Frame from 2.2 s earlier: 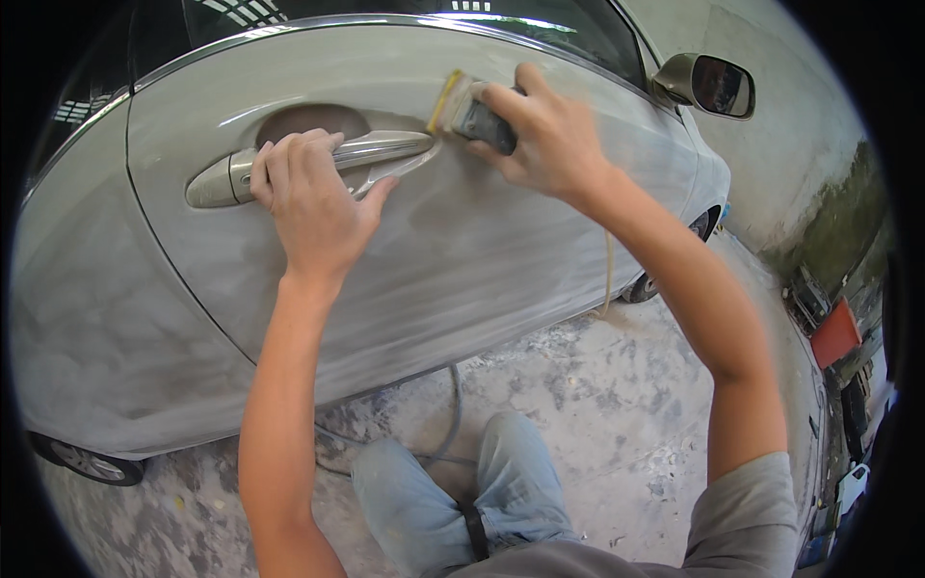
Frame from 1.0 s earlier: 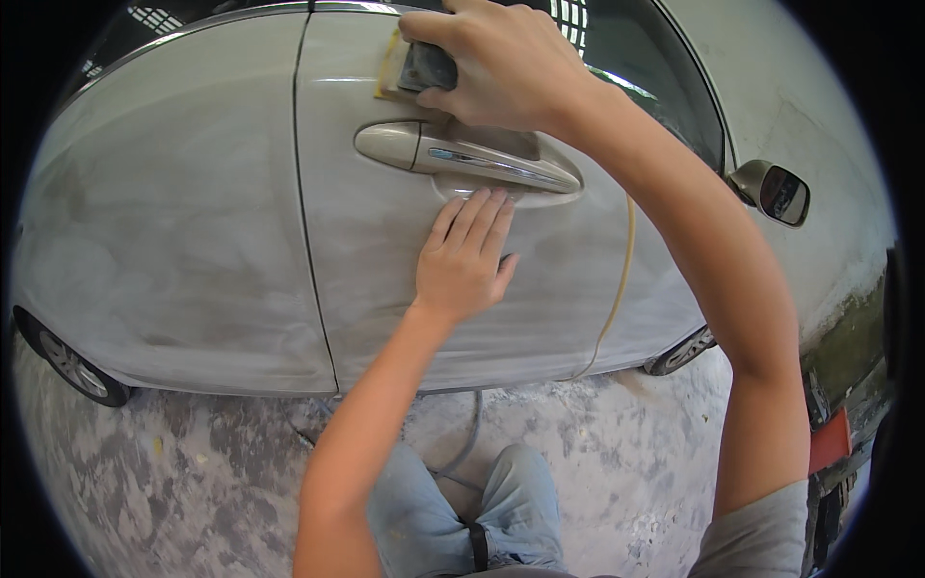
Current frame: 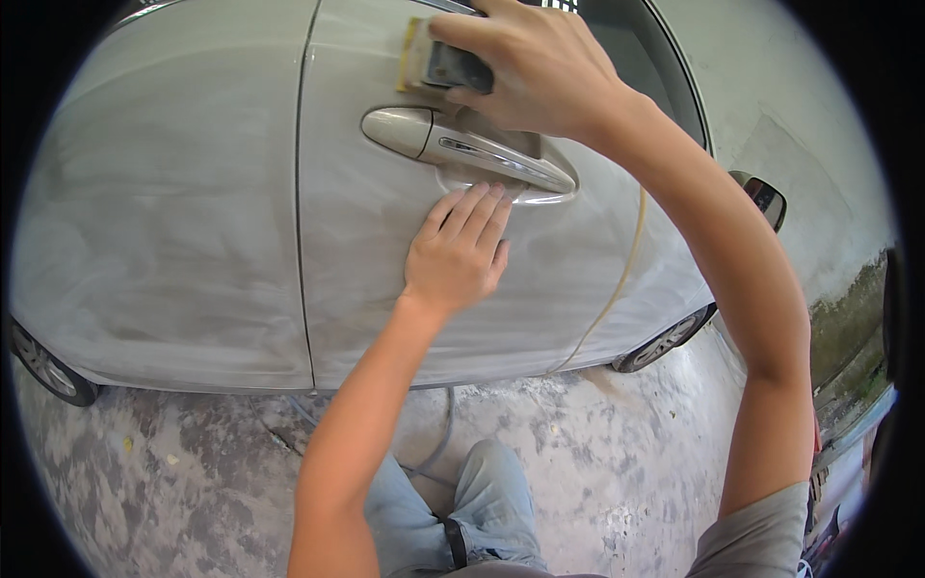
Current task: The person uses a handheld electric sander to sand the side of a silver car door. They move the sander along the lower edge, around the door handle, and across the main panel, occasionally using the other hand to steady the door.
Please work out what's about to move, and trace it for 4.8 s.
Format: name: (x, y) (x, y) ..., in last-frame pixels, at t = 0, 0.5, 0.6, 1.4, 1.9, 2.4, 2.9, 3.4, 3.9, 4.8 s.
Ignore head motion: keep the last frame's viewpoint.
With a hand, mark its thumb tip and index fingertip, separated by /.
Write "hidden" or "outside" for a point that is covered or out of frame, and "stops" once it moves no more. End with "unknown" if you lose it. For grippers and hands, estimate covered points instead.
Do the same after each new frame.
handheld sander with yellow pad: (442, 61) (461, 79) (446, 78) (512, 86) (390, 45) (629, 155) (632, 207) (643, 245) (505, 268) (541, 261)
left hand: (500, 242)/(505, 202) (501, 239)/(506, 201) (501, 238)/(506, 201) (497, 238)/(504, 202) (493, 240)/(499, 202) (487, 238)/(492, 199) (487, 236)/(492, 193) (397, 260)/(381, 200) (491, 154)/(465, 128) (497, 194)/(451, 155)
right hand: (471, 83)/(468, 51) (501, 98)/(498, 78) (479, 91)/(477, 70) (527, 115)/(524, 70) (397, 56)/(402, 15) (625, 176)/(640, 142) (620, 220)/(647, 205) (631, 241)/(658, 234) (487, 297)/(502, 263) (512, 290)/(549, 267)

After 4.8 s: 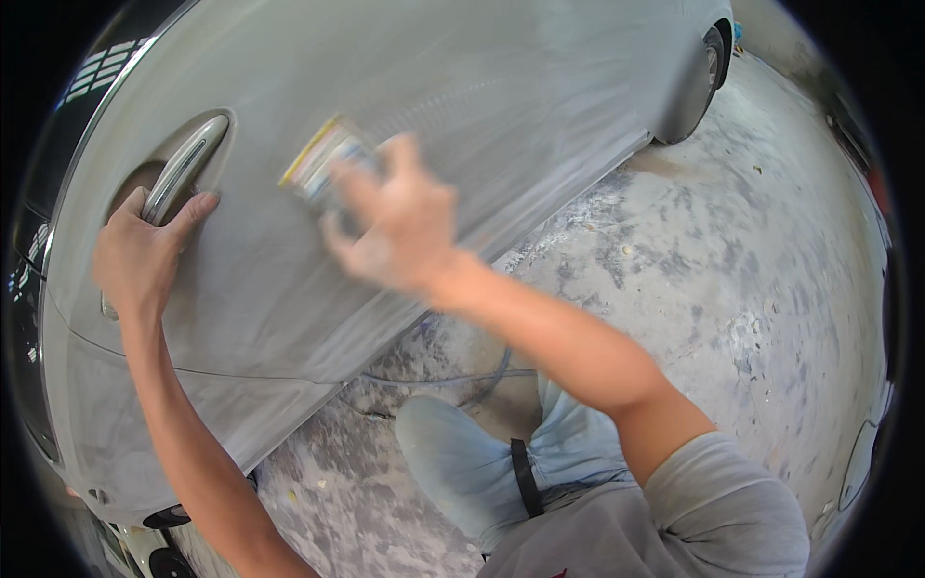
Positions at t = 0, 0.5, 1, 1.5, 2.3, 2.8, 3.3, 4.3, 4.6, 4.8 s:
handheld sander with yellow pad: (332, 171) (405, 101) (265, 221) (320, 179) (196, 365) (275, 296) (217, 365) (179, 362) (199, 372) (223, 371)
left hand: (214, 195)/(155, 235) (208, 194)/(152, 238) (192, 325)/(183, 324) (343, 215)/(401, 218) (215, 410)/(229, 363) (294, 336)/(335, 342) (230, 413)/(243, 367) (186, 407)/(233, 417) (195, 415)/(242, 416) (223, 418)/(264, 420)
right hand: (341, 224)/(336, 175) (405, 133)/(420, 80) (287, 253)/(263, 206) (337, 216)/(326, 162) (214, 404)/(179, 381) (277, 343)/(256, 289) (241, 408)/(202, 385) (213, 406)/(176, 381) (226, 414)/(191, 390) (251, 409)/(216, 389)

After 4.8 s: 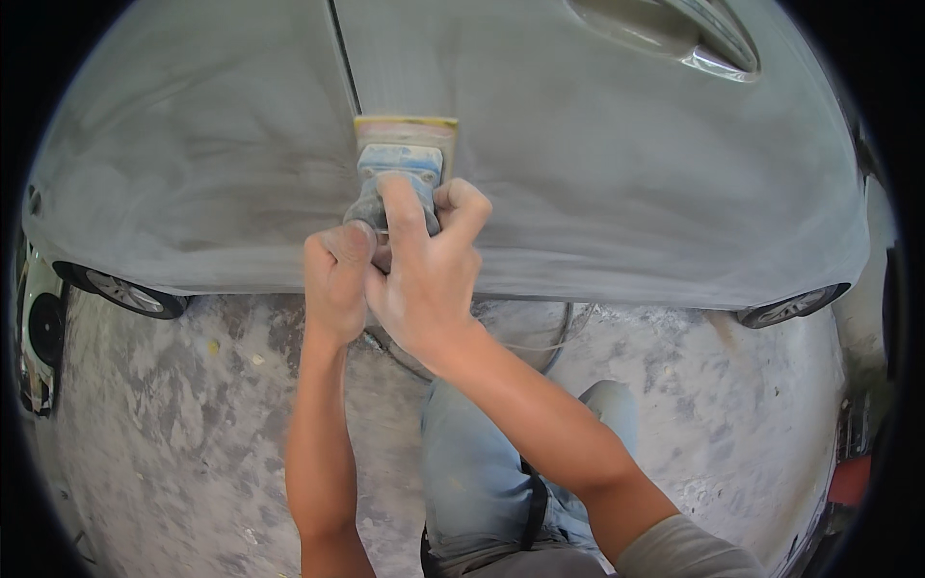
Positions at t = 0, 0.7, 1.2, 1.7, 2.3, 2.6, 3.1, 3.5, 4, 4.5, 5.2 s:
handheld sander with yellow pad: (402, 169) (432, 258) (430, 203) (434, 240) (443, 275) (422, 265) (430, 280) (525, 281) (508, 281) (628, 291) (538, 267)
left hand: (355, 222)/(373, 272) (412, 302)/(425, 304) (399, 264)/(407, 292) (412, 282)/(413, 306) (418, 303)/(424, 329) (382, 303)/(408, 303) (400, 305)/(415, 321) (509, 317)/(489, 331) (492, 317)/(472, 337) (630, 316)/(585, 326) (520, 299)/(496, 318)
right hand: (362, 243)/(380, 178) (411, 305)/(421, 268) (396, 267)/(412, 222) (407, 283)/(415, 244) (426, 315)/(431, 283) (404, 312)/(414, 285) (416, 321)/(424, 291) (495, 308)/(527, 285) (496, 316)/(514, 285) (608, 299)/(641, 289) (520, 297)/(551, 273)

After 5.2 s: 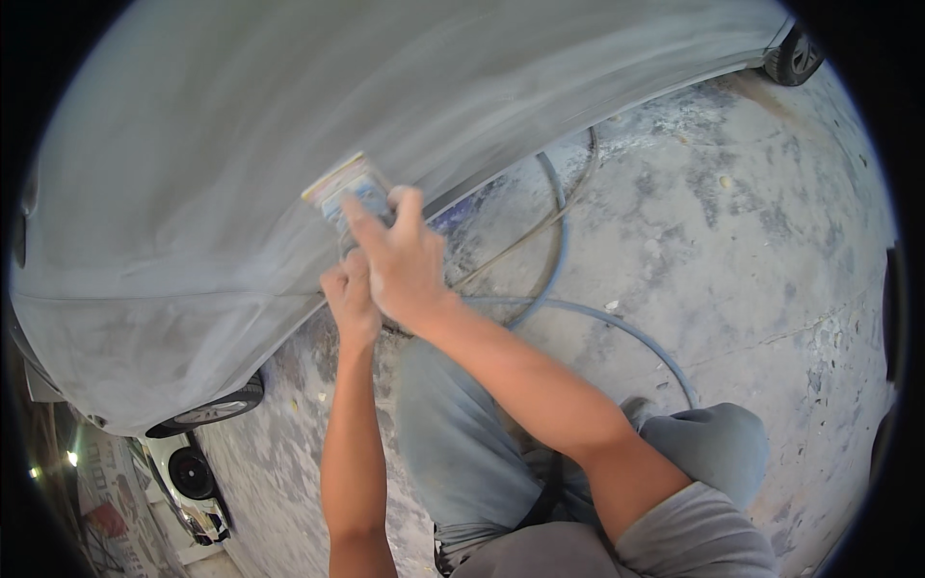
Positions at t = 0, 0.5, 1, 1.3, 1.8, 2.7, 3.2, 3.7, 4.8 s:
handheld sander with yellow pad: (353, 198) (438, 110) (271, 243) (435, 78) (228, 266) (201, 239) (335, 15) (168, 255) (716, 10)
left hand: (355, 249)/(374, 276) (459, 150)/(436, 209) (280, 285)/(308, 304) (458, 125)/(421, 195) (230, 319)/(249, 299) (234, 303)/(245, 280) (381, 66)/(405, 138) (217, 317)/(223, 286) unknown
right hand: (357, 245)/(350, 200) (423, 148)/(456, 92) (279, 286)/(260, 248) (403, 127)/(459, 62) (236, 313)/(204, 275) (219, 287)/(170, 265) (339, 85)/outside (183, 309)/(136, 293) (697, 3)/(730, 15)

